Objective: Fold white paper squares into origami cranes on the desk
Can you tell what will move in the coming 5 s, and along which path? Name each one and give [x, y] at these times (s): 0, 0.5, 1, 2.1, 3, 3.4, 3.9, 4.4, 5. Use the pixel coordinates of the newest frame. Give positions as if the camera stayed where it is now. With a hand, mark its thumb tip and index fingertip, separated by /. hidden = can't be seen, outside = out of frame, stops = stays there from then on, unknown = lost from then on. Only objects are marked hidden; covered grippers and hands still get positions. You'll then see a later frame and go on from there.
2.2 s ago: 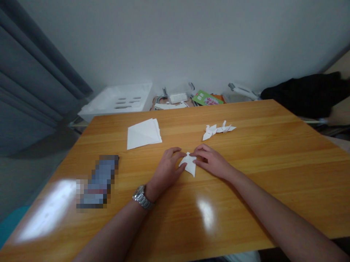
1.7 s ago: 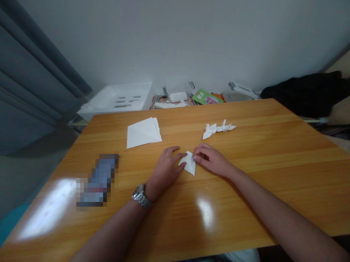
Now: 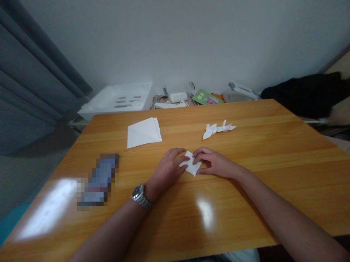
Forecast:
partly folded white origami paper: [191, 163] [192, 163] [190, 164] [191, 163] [190, 163] [191, 164] [190, 156] [189, 152] [189, 156]
left hand: [187, 165]/[190, 159] [188, 168]/[191, 167] [187, 167]/[191, 158] [187, 165]/[189, 158] [186, 163]/[188, 160] [185, 158]/[186, 158] [184, 154]/[184, 151] [187, 148]/[184, 147] [183, 152]/[181, 150]
right hand: [197, 173]/[195, 167] [197, 170]/[195, 167] [196, 165]/[196, 167] [195, 165]/[190, 159] [197, 160]/[193, 160] [195, 158]/[193, 159] [193, 154]/[196, 155] [193, 155]/[193, 150] [192, 158]/[194, 152]

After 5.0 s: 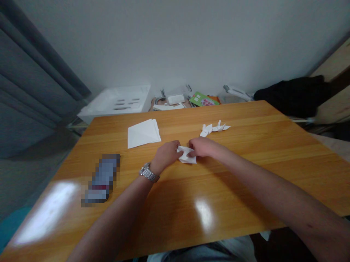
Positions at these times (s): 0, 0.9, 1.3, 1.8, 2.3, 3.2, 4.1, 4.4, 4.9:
partly folded white origami paper: [186, 155] [189, 159] [188, 158] [188, 158] [189, 159] [190, 157] [192, 157] [192, 156] [194, 162]
left hand: [181, 152]/[179, 149] [186, 158]/[186, 156] [184, 158]/[184, 154] [183, 158]/[185, 157] [185, 158]/[188, 155] [186, 156]/[188, 151] [186, 157]/[189, 152] [187, 157]/[187, 153] [191, 157]/[188, 155]
right hand: [190, 157]/[191, 151] [193, 158]/[189, 151] [193, 159]/[190, 153] [193, 157]/[191, 155] [192, 154]/[191, 154] [194, 155]/[191, 152] [195, 154]/[194, 153] [196, 153]/[195, 153] [195, 156]/[194, 156]

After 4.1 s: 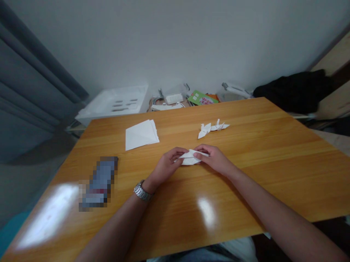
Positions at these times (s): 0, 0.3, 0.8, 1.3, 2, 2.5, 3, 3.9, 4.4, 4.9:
partly folded white origami paper: [191, 157] [191, 156] [192, 163] [191, 165] [191, 167] [190, 168] [188, 169] [189, 167] [192, 162] [193, 163]
left hand: [185, 158]/[187, 153] [185, 158]/[186, 153] [189, 158]/[187, 156] [189, 158]/[187, 159] [188, 158]/[188, 161] [189, 159]/[188, 161] [189, 159]/[187, 160] [188, 160]/[188, 159] [187, 159]/[187, 155] [186, 156]/[187, 152]
right hand: [193, 154]/[193, 153] [195, 154]/[194, 153] [194, 156]/[193, 157] [193, 159]/[190, 160] [194, 157]/[192, 158] [194, 158]/[191, 158] [194, 158]/[189, 160] [191, 162]/[191, 162] [194, 157]/[195, 160] [193, 159]/[195, 165]

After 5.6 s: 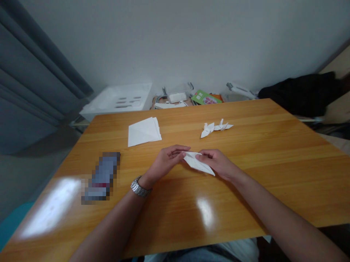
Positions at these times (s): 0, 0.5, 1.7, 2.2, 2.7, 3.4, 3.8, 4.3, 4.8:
partly folded white origami paper: [197, 163] [196, 163] [194, 164] [194, 167] [196, 164] [198, 163] [197, 166] [193, 158] [192, 170]
left hand: [187, 154]/[190, 149] [184, 151]/[185, 150] [181, 148]/[185, 149] [190, 158]/[190, 159] [187, 155]/[190, 152] [179, 147]/[184, 144] [191, 160]/[191, 157] [185, 155]/[186, 154] [192, 161]/[191, 161]

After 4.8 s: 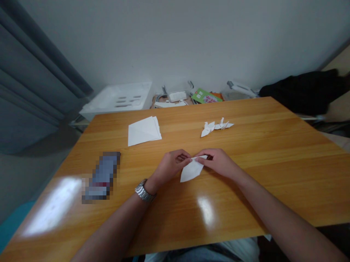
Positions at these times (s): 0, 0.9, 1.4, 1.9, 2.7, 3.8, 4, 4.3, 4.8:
partly folded white origami paper: [192, 169] [193, 155] [195, 159] [193, 160] [194, 160] [192, 155] stops
left hand: [192, 160]/[191, 160] [187, 153]/[182, 154] [191, 156]/[187, 147] [188, 154]/[187, 154] [191, 157]/[191, 155] [185, 153]/[187, 149] stops
right hand: [197, 160]/[195, 161] [195, 157]/[194, 152] [200, 157]/[193, 155] [197, 156]/[195, 157] [198, 155]/[194, 155] [199, 153]/[192, 147] stops

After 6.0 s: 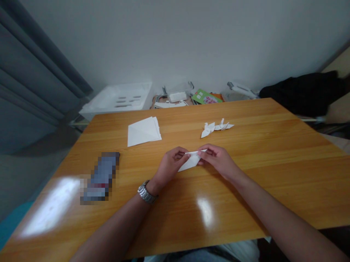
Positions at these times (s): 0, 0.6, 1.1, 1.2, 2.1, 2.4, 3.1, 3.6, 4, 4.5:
partly folded white origami paper: [191, 160] [190, 162] [189, 161] [189, 161] [192, 174] [193, 172] [196, 170] [199, 169] stops
right hand: [198, 153]/[197, 152] [199, 152]/[196, 155] [203, 147]/[197, 152] [201, 151]/[198, 151] [195, 157]/[194, 160] [193, 158]/[193, 160] [189, 167]/[189, 165] [188, 163]/[189, 164] [189, 164]/[189, 164] [189, 166]/[189, 166]

